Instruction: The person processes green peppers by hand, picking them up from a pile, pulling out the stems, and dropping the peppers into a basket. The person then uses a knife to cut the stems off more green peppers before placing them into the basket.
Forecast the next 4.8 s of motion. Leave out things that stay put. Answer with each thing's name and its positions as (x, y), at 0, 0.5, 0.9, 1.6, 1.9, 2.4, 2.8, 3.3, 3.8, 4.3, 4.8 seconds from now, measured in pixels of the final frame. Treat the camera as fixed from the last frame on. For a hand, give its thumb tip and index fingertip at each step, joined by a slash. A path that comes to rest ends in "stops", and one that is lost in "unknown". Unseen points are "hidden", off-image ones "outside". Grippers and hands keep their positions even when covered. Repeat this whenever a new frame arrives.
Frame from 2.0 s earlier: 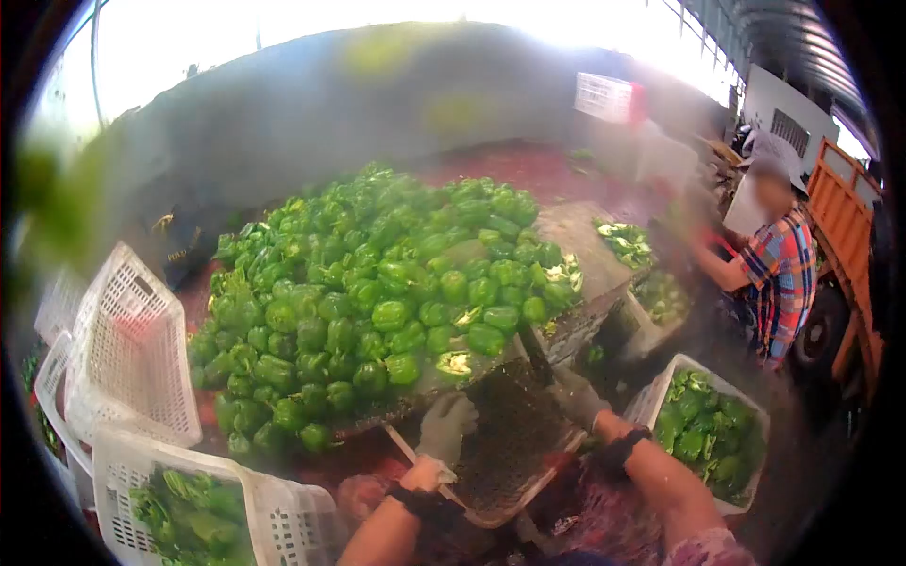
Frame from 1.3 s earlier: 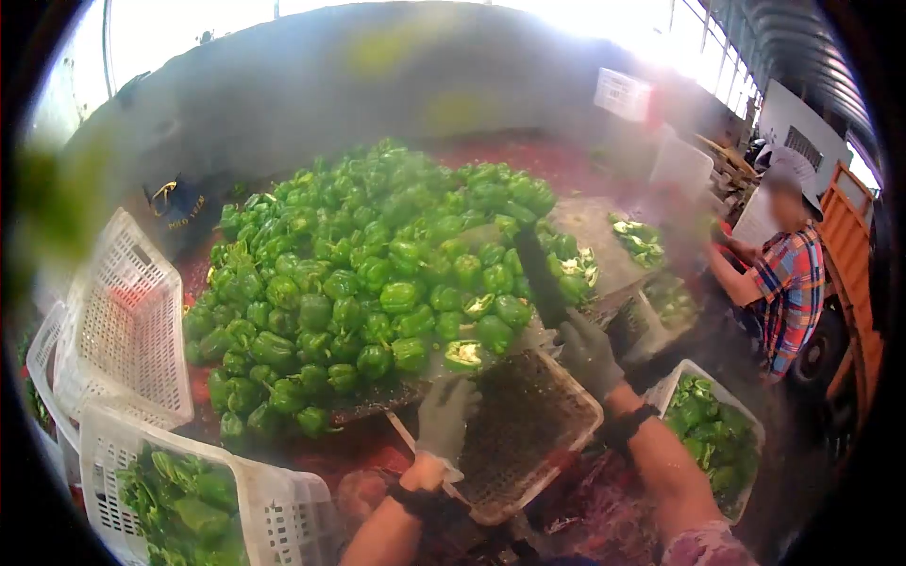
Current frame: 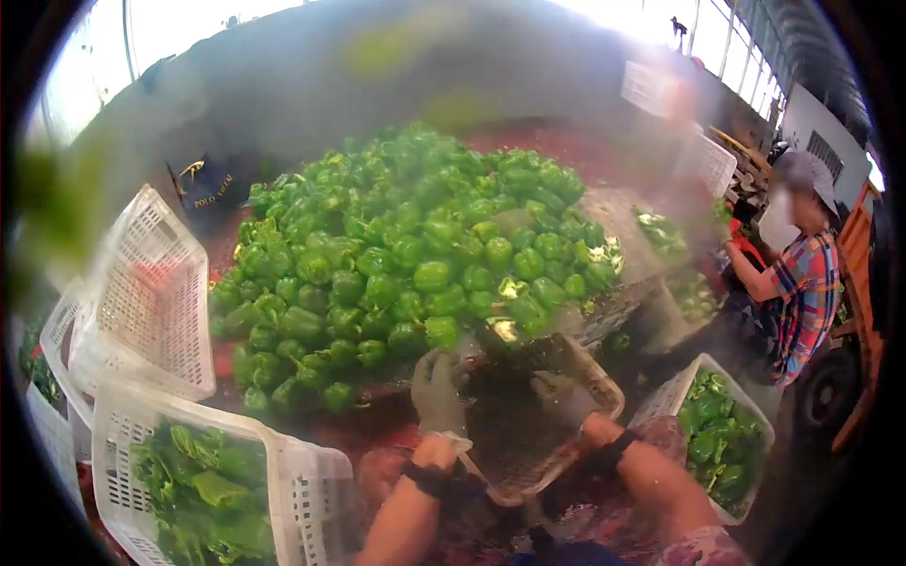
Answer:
cleaver with wooden handle: (518, 362) (519, 314) (520, 339) (522, 334) (519, 357) (506, 320) (493, 350) (492, 356) (496, 333) (466, 333) (489, 343)
left hand: (443, 354)/(444, 350) (445, 353)/(447, 347) (443, 355)/(446, 348) (436, 356)/(440, 350) (437, 359)/(440, 352) (412, 358)/(416, 350) (386, 363)/(388, 353) (380, 368)/(382, 358) (380, 366)/(382, 357) (387, 367)/(390, 358) (391, 369)/(395, 359)
right hand: (536, 384)/(538, 374) (541, 338)/(546, 332) (546, 374)/(550, 366) (549, 373)/(549, 359) (546, 392)/(550, 379) (535, 343)/(538, 337) (526, 377)/(528, 367) (525, 390)/(522, 375) (520, 360)/(526, 355) (487, 366)/(488, 368) (504, 377)/(507, 377)

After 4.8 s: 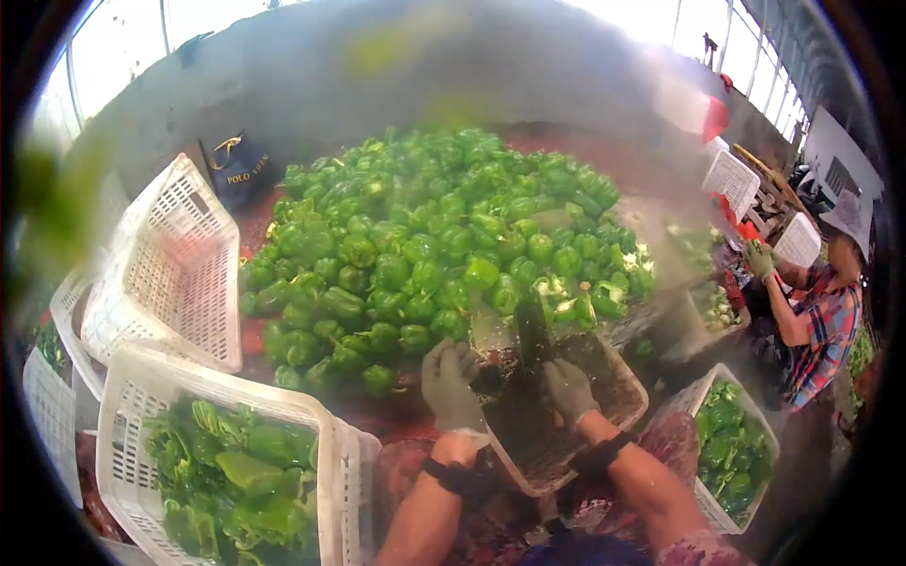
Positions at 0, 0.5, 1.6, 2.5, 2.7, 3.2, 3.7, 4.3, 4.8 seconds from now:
cleaver with wooden handle: (532, 334) (535, 271) (522, 328) (488, 302) (512, 305) (477, 323) (477, 352) (468, 309) (454, 354)
left hand: (446, 350)/(449, 342) (452, 348)/(454, 340) (438, 352)/(440, 344) (434, 351)/(437, 341) (416, 358)/(418, 348) (400, 358)/(400, 348) (396, 359)/(395, 349) (414, 354)/(415, 342) (397, 360)/(398, 350)
right hand: (546, 367)/(546, 369) (529, 319)/(529, 317) (535, 361)/(531, 360) (487, 320)/(489, 319) (518, 338)/(517, 334) (495, 366)/(497, 334) (494, 386)/(499, 378) (475, 329)/(480, 330) (481, 383)/(483, 374)

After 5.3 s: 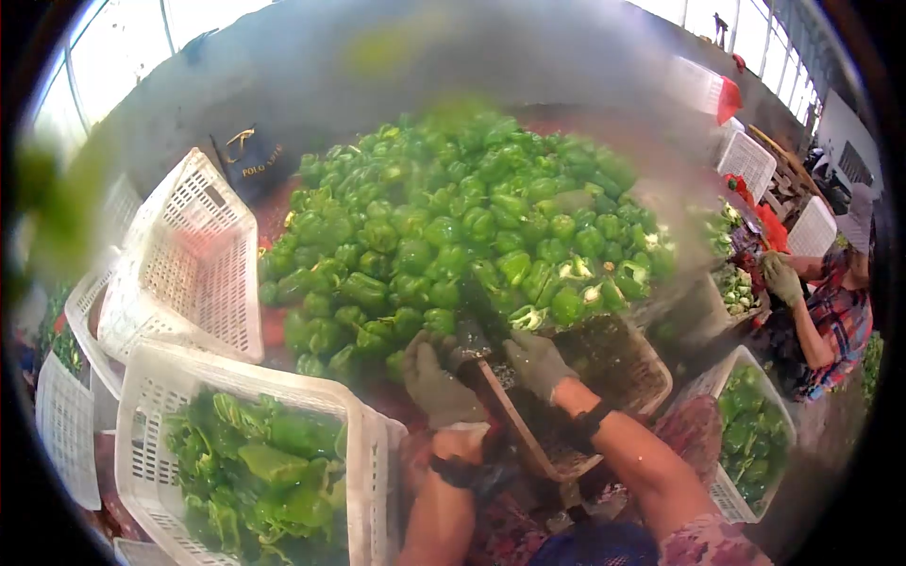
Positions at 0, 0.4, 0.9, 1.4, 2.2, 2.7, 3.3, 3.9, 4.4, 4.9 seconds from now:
cleaver with wooden handle: (486, 316) (493, 355) (471, 339) (473, 348) (465, 322) (478, 335) (389, 259) (373, 253) stops
green bell pepper: (440, 321) (440, 321) (440, 321) (440, 321) (440, 321) (440, 321) (441, 320) (441, 319) (477, 317) (565, 357)
left hand: (421, 345)/(422, 335) (424, 345)/(424, 334) (411, 343)/(412, 332) (395, 351)/(395, 339) (398, 350)/(396, 339) (396, 349)/(395, 339) (397, 354)/(389, 342) (400, 349)/(399, 339) (431, 337)/(426, 329) (565, 324)/(576, 318)
right hand: (509, 344)/(511, 339) (517, 382)/(517, 375) (495, 335)/(502, 336) (511, 381)/(511, 375) (492, 349)/(488, 333) (509, 359)/(508, 351) (416, 277)/(413, 275) (430, 343)/(433, 327) (471, 325)/(480, 307) (586, 356)/(577, 321)

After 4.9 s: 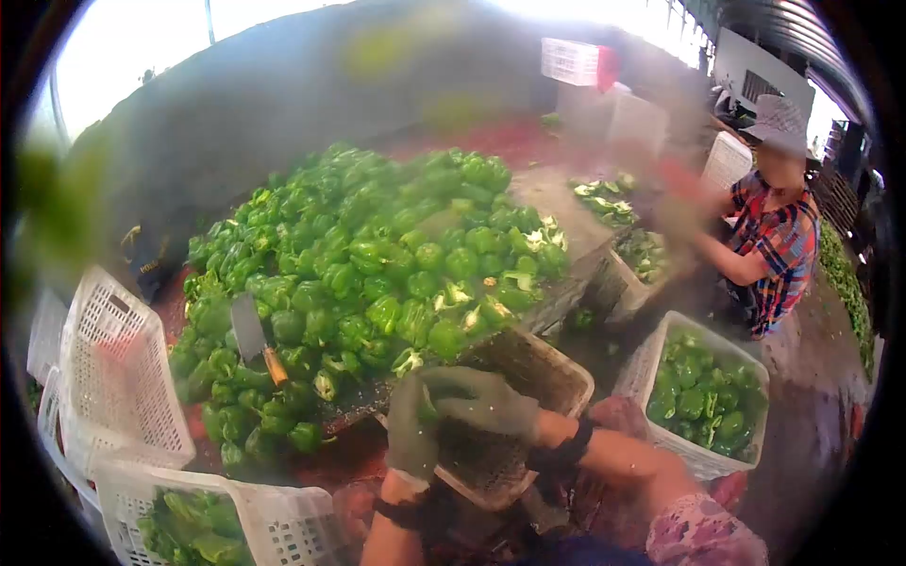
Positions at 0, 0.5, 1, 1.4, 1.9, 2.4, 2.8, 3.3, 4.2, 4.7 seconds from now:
green bell pepper: (426, 410) (460, 367) (445, 377) (435, 392) (429, 393) (437, 365) (444, 364) (462, 381) stops
left hand: (413, 379)/(431, 366) (437, 353)/(455, 342) (436, 367)/(443, 359) (418, 373)/(433, 365) (416, 375)/(434, 364) (438, 371)/(430, 350) (445, 370)/(436, 351) (455, 385)/(456, 366) stops
right hand: (444, 407)/(428, 372) (464, 360)/(462, 352) (468, 381)/(458, 359) (449, 403)/(440, 379) (439, 394)/(436, 379) (455, 364)/(449, 357) (460, 375)/(440, 364) (464, 390)/(445, 385) (477, 401)/(448, 386) (468, 406)/(456, 384)

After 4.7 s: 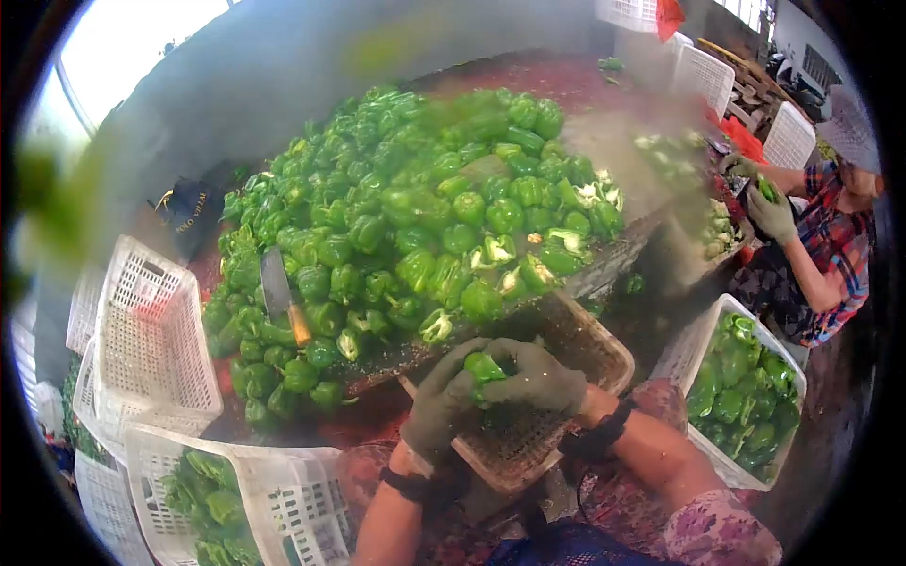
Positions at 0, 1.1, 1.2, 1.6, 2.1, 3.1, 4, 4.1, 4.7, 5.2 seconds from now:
green bell pepper: (484, 372) (483, 370) (480, 368) (439, 368) (469, 375) (180, 488) hidden hidden hidden hidden
green bell pepper: (436, 325) (436, 325) (436, 325) (436, 325) (436, 325) (434, 327) (447, 373) (451, 373) (449, 383) (455, 384)
left hand: (469, 371)/(479, 345) (476, 372)/(474, 349) (472, 371)/(471, 350) (422, 357)/(446, 339) (449, 355)/(484, 358) (192, 462)/(169, 423) (475, 385)/(449, 342) (473, 384)/(451, 344) (452, 374)/(457, 356) (437, 360)/(446, 350)
right hand: (482, 394)/(475, 365) (485, 392)/(477, 368) (483, 388)/(485, 363) (496, 365)/(502, 331) (479, 377)/(476, 346) (451, 366)/(447, 355) (461, 394)/(445, 370) (466, 397)/(448, 376) (452, 398)/(454, 389) (481, 373)/(480, 351)

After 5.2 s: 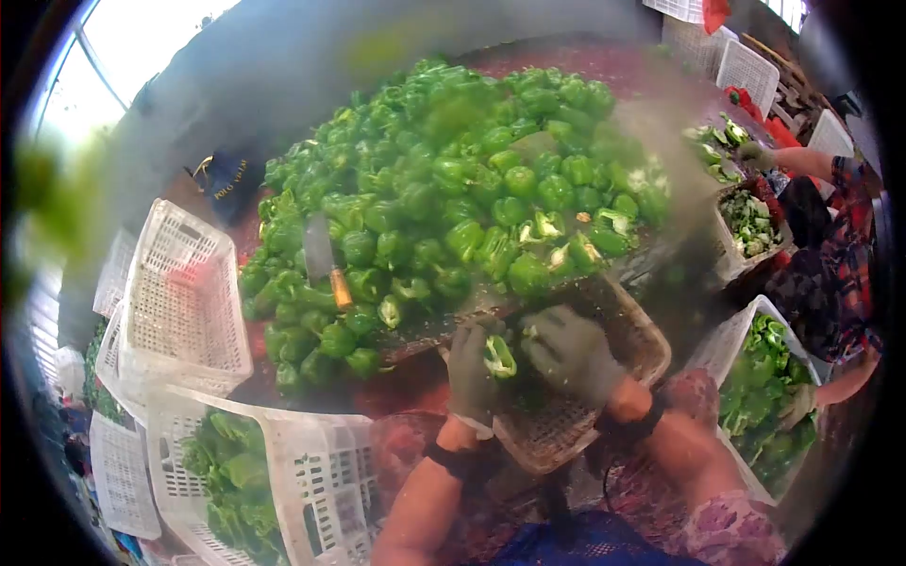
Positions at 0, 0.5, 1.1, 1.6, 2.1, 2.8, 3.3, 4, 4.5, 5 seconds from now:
green bell pepper: (498, 357) (505, 358) (281, 403) hidden hidden hidden hidden hidden hidden hidden
green bell pepper: hidden hidden hidden hidden (507, 397) (536, 359) (534, 356) (532, 351) (541, 367) (555, 344)
left hand: (485, 330)/(494, 321) (493, 338)/(502, 331) (272, 382)/(291, 331) (351, 349)/(398, 319) (393, 328)/(428, 319) (533, 365)/(525, 340) (551, 380)/(544, 362) (517, 361)/(514, 342) (541, 372)/(536, 357) (530, 344)/(524, 333)
right hand: (530, 345)/(531, 323) (507, 387)/(507, 373) (521, 366)/(523, 355) (526, 405)/(522, 396) (498, 378)/(494, 385) (535, 339)/(514, 345) (532, 368)/(522, 333) (537, 356)/(542, 329) (552, 380)/(530, 353) (561, 337)/(547, 316)

